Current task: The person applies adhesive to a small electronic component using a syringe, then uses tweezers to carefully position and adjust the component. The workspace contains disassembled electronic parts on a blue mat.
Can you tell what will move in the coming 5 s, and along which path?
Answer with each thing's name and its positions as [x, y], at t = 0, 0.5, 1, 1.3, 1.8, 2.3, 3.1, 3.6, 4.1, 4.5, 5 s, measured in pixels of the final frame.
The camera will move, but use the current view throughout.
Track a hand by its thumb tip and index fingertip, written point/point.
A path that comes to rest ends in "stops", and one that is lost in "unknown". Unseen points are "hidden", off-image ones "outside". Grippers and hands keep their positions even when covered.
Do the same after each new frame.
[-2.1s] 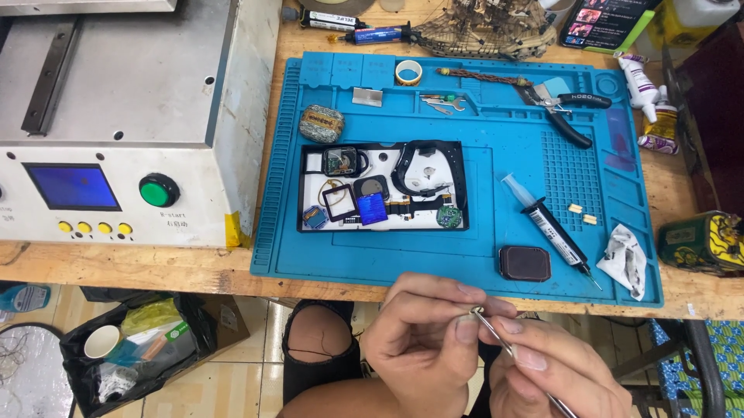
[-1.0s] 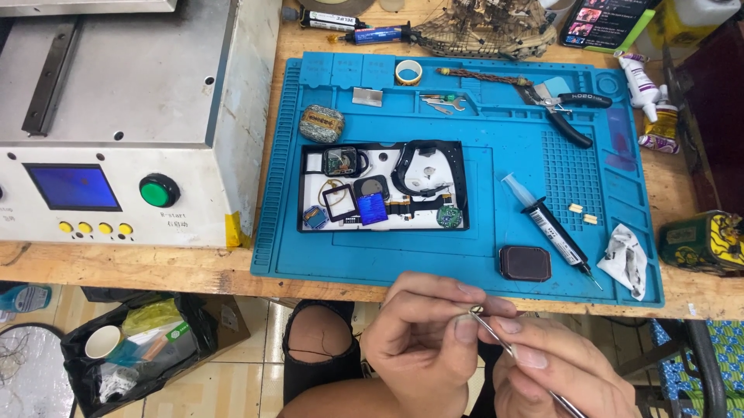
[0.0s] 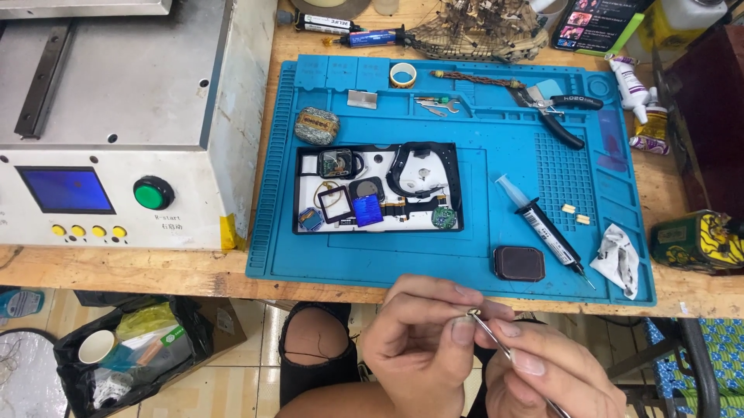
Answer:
small round metallic component: [474, 312] [477, 316] [478, 315] [479, 316] [477, 313] [490, 254] [496, 266] [497, 265] [500, 266] [537, 309] [537, 360]
metal tweezers: [528, 376] [529, 376] [530, 376] [531, 376] [538, 374] outside [739, 289] [736, 287] [733, 285] outside [675, 332]
left hand: [467, 316]/[462, 317] [472, 319]/[462, 319] [471, 321]/[464, 318] [474, 321]/[464, 321] [472, 319]/[465, 318] [480, 256]/[486, 260] [489, 266]/[493, 268] [490, 265]/[493, 267] [491, 267]/[497, 267] [527, 302]/[528, 309] [527, 357]/[524, 350]
right hand: [518, 384]/[513, 353] [522, 381]/[518, 351] [521, 384]/[518, 353] [521, 386]/[519, 352] [539, 397]/[534, 356] [688, 270]/[654, 293] [640, 290]/[627, 291] [641, 289]/[625, 287] [640, 288]/[625, 281] [712, 283]/[684, 288] [664, 345]/[611, 338]

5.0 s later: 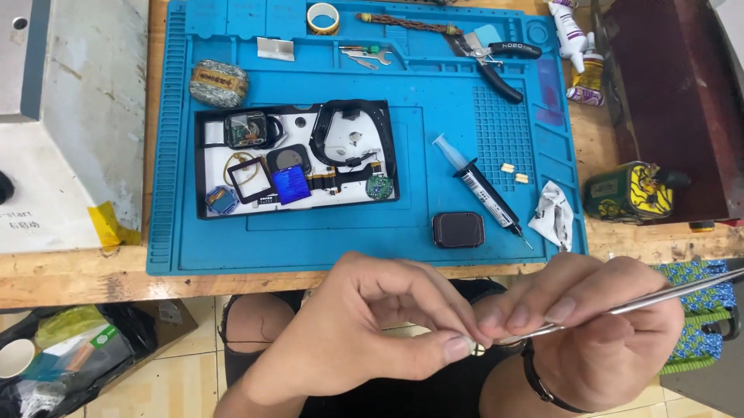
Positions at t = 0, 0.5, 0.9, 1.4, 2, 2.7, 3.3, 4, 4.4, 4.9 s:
small round metallic component: [479, 349] [480, 362] [480, 361] [481, 362] [481, 363] [461, 293] [457, 293] [427, 248] [376, 198] [351, 201]
metal tweezers: [622, 308] [618, 335] [615, 337] [615, 340] [617, 342] [620, 189] [551, 191] [639, 177] [506, 340] [458, 391]
left hand: [469, 348]/[465, 339] [470, 357]/[465, 353] [471, 358]/[469, 350] [473, 357]/[469, 353] [474, 361]/[469, 351] [449, 289]/[448, 293] [446, 291]/[446, 293] [416, 252]/[417, 252] [366, 203]/[371, 203] [336, 204]/[351, 204]
right hand: [611, 325]/[556, 316] [599, 356]/[548, 341] [591, 358]/[548, 341] [587, 358]/[545, 339] [584, 359]/[545, 342] [587, 227]/[632, 273] [544, 225]/[579, 247] [632, 209]/[637, 221] [443, 290]/[442, 266] [405, 383]/[370, 352]

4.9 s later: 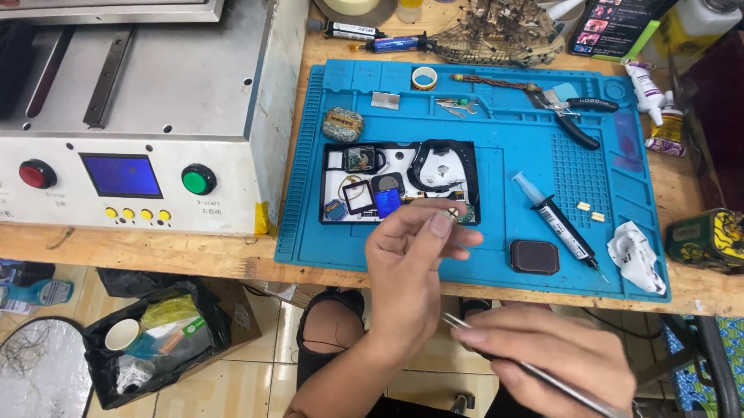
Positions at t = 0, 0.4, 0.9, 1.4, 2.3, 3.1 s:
small round metallic component: [453, 214] [498, 284] [511, 287] [533, 323] [546, 326] [548, 335]
metal tweezers: [541, 374] [611, 360] [633, 364] [641, 387] [623, 388] [635, 391]
left hand: [442, 215]/[452, 217] [489, 284]/[490, 287] [500, 286]/[503, 287] [526, 320]/[518, 316] [535, 328]/[526, 321] [539, 337]/[532, 327]
right hand: [493, 362]/[462, 334] [579, 355]/[567, 332] [582, 343]/[579, 318] [602, 374]/[598, 364] [589, 391]/[593, 364] [616, 398]/[602, 365]

